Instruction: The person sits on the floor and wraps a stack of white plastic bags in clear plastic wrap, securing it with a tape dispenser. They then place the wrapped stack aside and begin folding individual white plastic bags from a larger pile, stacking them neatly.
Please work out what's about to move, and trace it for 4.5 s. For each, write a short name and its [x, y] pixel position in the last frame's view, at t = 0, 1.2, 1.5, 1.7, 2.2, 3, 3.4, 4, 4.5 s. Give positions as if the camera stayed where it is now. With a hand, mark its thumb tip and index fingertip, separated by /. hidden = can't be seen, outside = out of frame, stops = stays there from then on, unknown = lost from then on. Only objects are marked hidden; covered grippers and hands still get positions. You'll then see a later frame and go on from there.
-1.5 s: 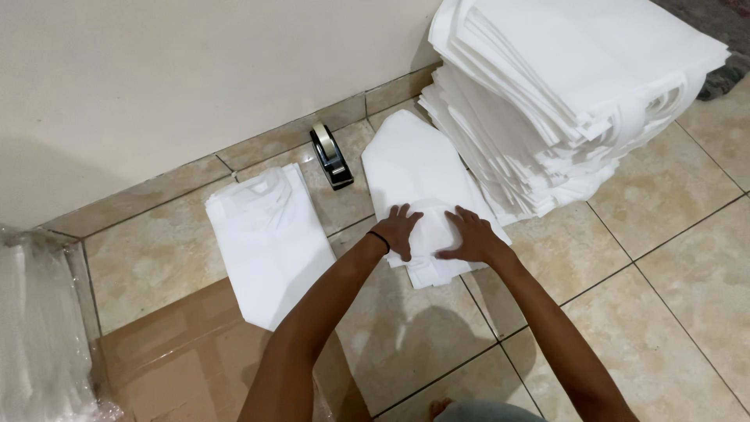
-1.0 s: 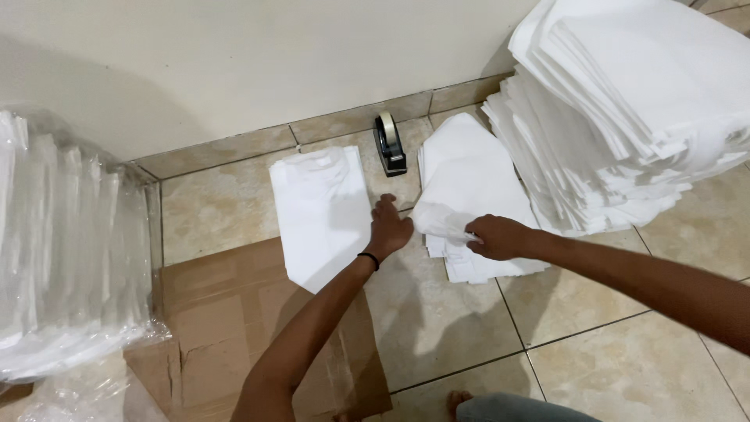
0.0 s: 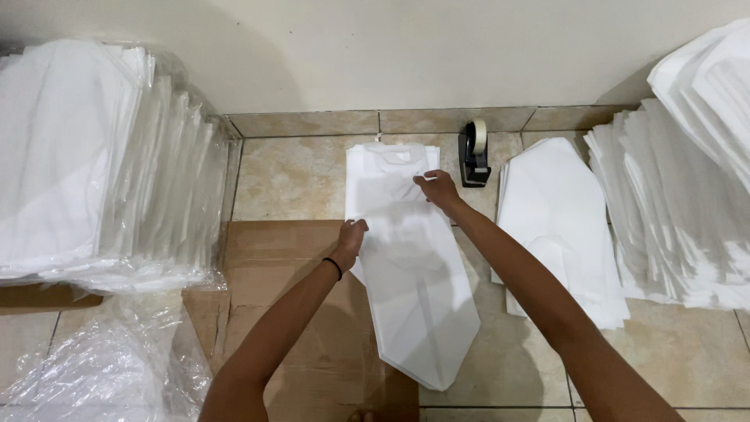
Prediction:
white tote bag: [416, 287] [392, 216] [389, 210] [388, 209] [390, 207] [390, 210] [396, 215] [368, 210] [308, 203]
stack of white tote bags: [384, 188] [384, 188] [384, 188] [388, 209] [390, 207] [390, 212] [396, 216] [368, 210] [309, 204]
left hand: [369, 227]/[357, 222] [360, 147]/[349, 141] [353, 181]/[341, 164] [341, 233]/[338, 186] [343, 259]/[355, 206] [362, 239]/[338, 204] [360, 231]/[349, 219] [336, 214]/[326, 210] [270, 214]/[270, 208]
right hand: [414, 178]/[426, 176] [411, 150]/[414, 158] [411, 181]/[435, 170] [434, 252]/[432, 192] [439, 250]/[422, 199] [423, 252]/[436, 199] [431, 225]/[437, 217] [402, 219]/[418, 209] [339, 210]/[354, 200]

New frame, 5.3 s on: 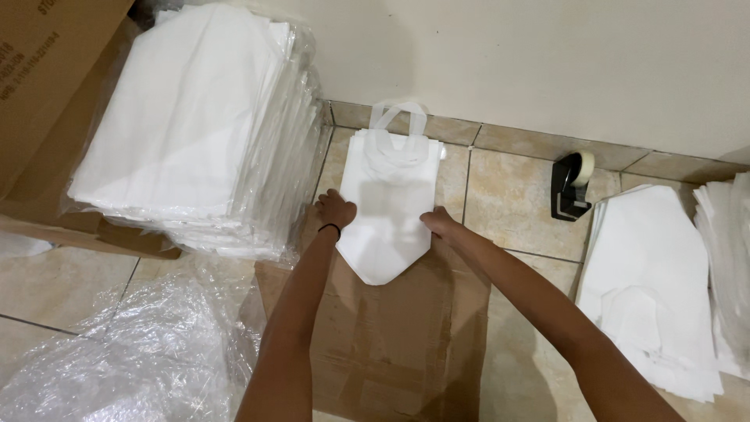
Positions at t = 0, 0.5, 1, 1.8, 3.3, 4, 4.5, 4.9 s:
white tote bag: [647, 279] [647, 279] [647, 279] [644, 263] [584, 260] [477, 258] [479, 254] [478, 251]
left hand: [347, 209]/[337, 197] [474, 210]/[481, 206] [601, 268]/[588, 254] [591, 257]/[585, 243] [531, 217]/[501, 225] [456, 199]/[446, 169] [470, 256]/[469, 230] [466, 255]/[470, 228]
right hand: [416, 218]/[428, 211] [515, 232]/[515, 229] [678, 279]/[679, 275] [693, 323]/[698, 323] [554, 279]/[546, 261] [541, 257]/[549, 231] [522, 273]/[530, 247] [525, 273]/[531, 247]

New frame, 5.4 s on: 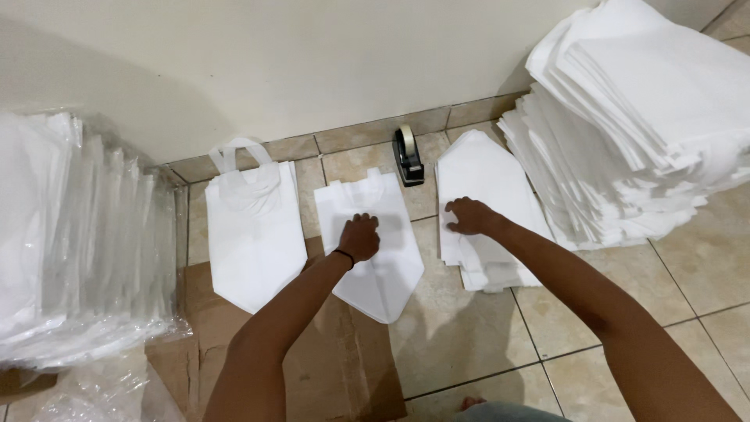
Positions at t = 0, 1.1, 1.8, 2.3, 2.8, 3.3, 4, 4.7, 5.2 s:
white tote bag: [485, 199] [489, 202] [412, 278] [393, 270] [371, 268] [362, 267] [343, 228] [332, 210] [340, 208]
left hand: [374, 237]/[374, 229] [427, 219]/[434, 225] [358, 199]/[357, 203] [345, 242]/[332, 234] [342, 229]/[333, 213] [332, 228]/[329, 220] [313, 191]/[315, 187] [336, 242]/[316, 216] [337, 235]/[321, 220]
right hand: [449, 227]/[449, 212] [499, 231]/[512, 214] [392, 227]/[399, 222] [394, 215]/[403, 215] [379, 218]/[405, 189] [362, 178]/[372, 185] [363, 175]/[369, 179] [400, 254]/[384, 204] [410, 246]/[388, 209]

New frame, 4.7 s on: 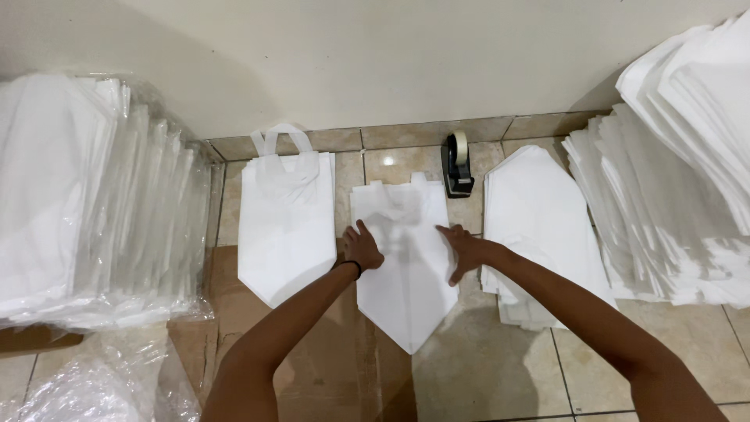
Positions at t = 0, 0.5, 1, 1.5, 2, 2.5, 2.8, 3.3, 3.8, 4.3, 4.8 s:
white tote bag: [404, 260] [417, 261] [458, 284] [458, 284] [458, 284] [458, 284] [458, 284] [458, 284] [458, 284] [458, 284] hidden
white tote bag: [539, 223] [539, 223] [539, 223] [539, 223] [545, 230] [502, 264] [485, 284] [447, 305] [442, 323] [438, 300] [416, 265]
left hand: [377, 257]/[358, 225] [378, 249]/[362, 229] [381, 251]/[368, 229] [496, 300]/[498, 270] [498, 284]/[484, 260] [441, 222]/[416, 223] [416, 255]/[401, 239] [413, 228]/[397, 209] [396, 237]/[404, 202] [388, 213]/[396, 204] [389, 170]/[398, 161]
right hand: [449, 288]/[437, 226] [459, 277]/[439, 232] [476, 261]/[472, 234] [569, 276]/[591, 258] [583, 297]/[592, 289] [477, 369]/[494, 338] [451, 321]/[451, 292] [431, 244]/[439, 232] [449, 258]/[452, 248] [450, 240]/[454, 234] [430, 210]/[440, 207]

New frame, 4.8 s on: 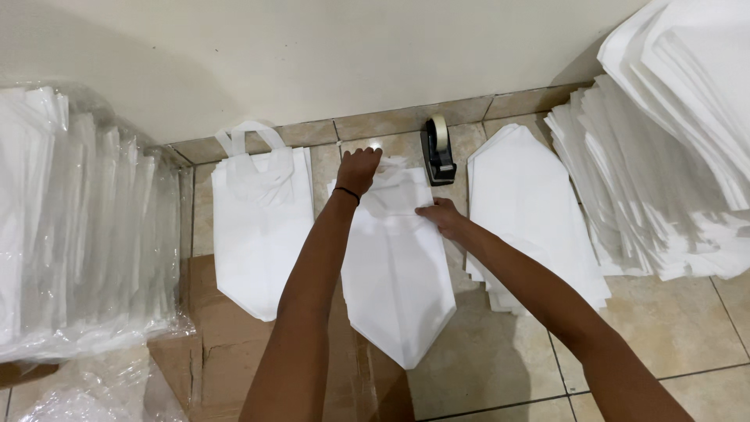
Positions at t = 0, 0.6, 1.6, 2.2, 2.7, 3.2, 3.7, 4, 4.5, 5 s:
white tote bag: [398, 275] [393, 246] [396, 295] [425, 297] stops
white tote bag: [525, 204] [525, 204] [525, 204] [525, 204] [543, 222] [531, 233] [463, 335] [394, 378] [391, 339] [389, 327]
left hand: [366, 170]/[374, 159] [376, 164]/[379, 143] [357, 271]/[332, 246] [461, 271]/[460, 245] [473, 275]/[484, 258] [429, 230]/[441, 240] [392, 305]/[381, 276] [372, 295]/[367, 263] [365, 244]/[358, 221] [348, 239]/[351, 235]
right hand: [412, 211]/[422, 205] [412, 189]/[430, 182] [450, 305]/[436, 236] [546, 258]/[568, 237] [565, 274]/[585, 269] [518, 279]/[522, 283] [429, 312]/[432, 306] [424, 268]/[427, 250] [426, 226]/[405, 190] [410, 211]/[380, 192]

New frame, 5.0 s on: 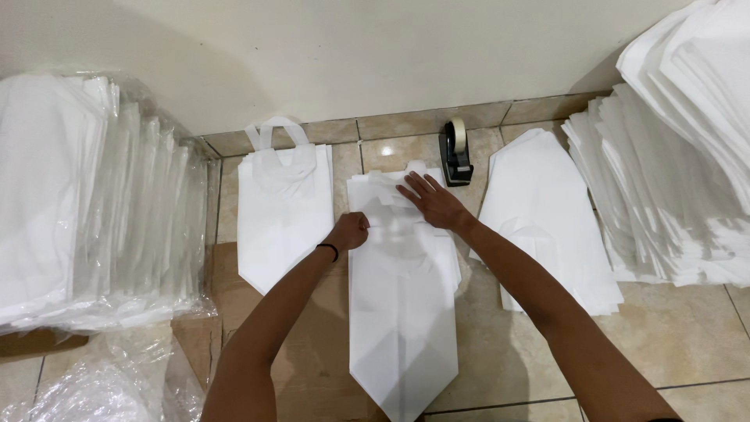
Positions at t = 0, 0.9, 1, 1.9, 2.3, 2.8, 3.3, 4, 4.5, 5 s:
white tote bag: [402, 319] [393, 310] [392, 312] [392, 309] [393, 288] [401, 261] [401, 257] [403, 255] [407, 259] [408, 251]
left hand: [364, 232]/[366, 229] [362, 219]/[367, 217] [364, 219]/[368, 217] [365, 216]/[367, 216] [364, 200]/[366, 199] [358, 179]/[359, 176] [363, 273]/[362, 221] [361, 312]/[368, 265] [376, 314]/[381, 256] [485, 309]/[483, 275]
right hand: [427, 206]/[398, 186] [419, 190]/[405, 172] [418, 198]/[401, 176] [414, 216]/[390, 187] [403, 178]/[396, 147] [405, 189]/[399, 164] [440, 278]/[434, 218] [459, 306]/[442, 259] [466, 304]/[456, 270] [551, 276]/[571, 251]

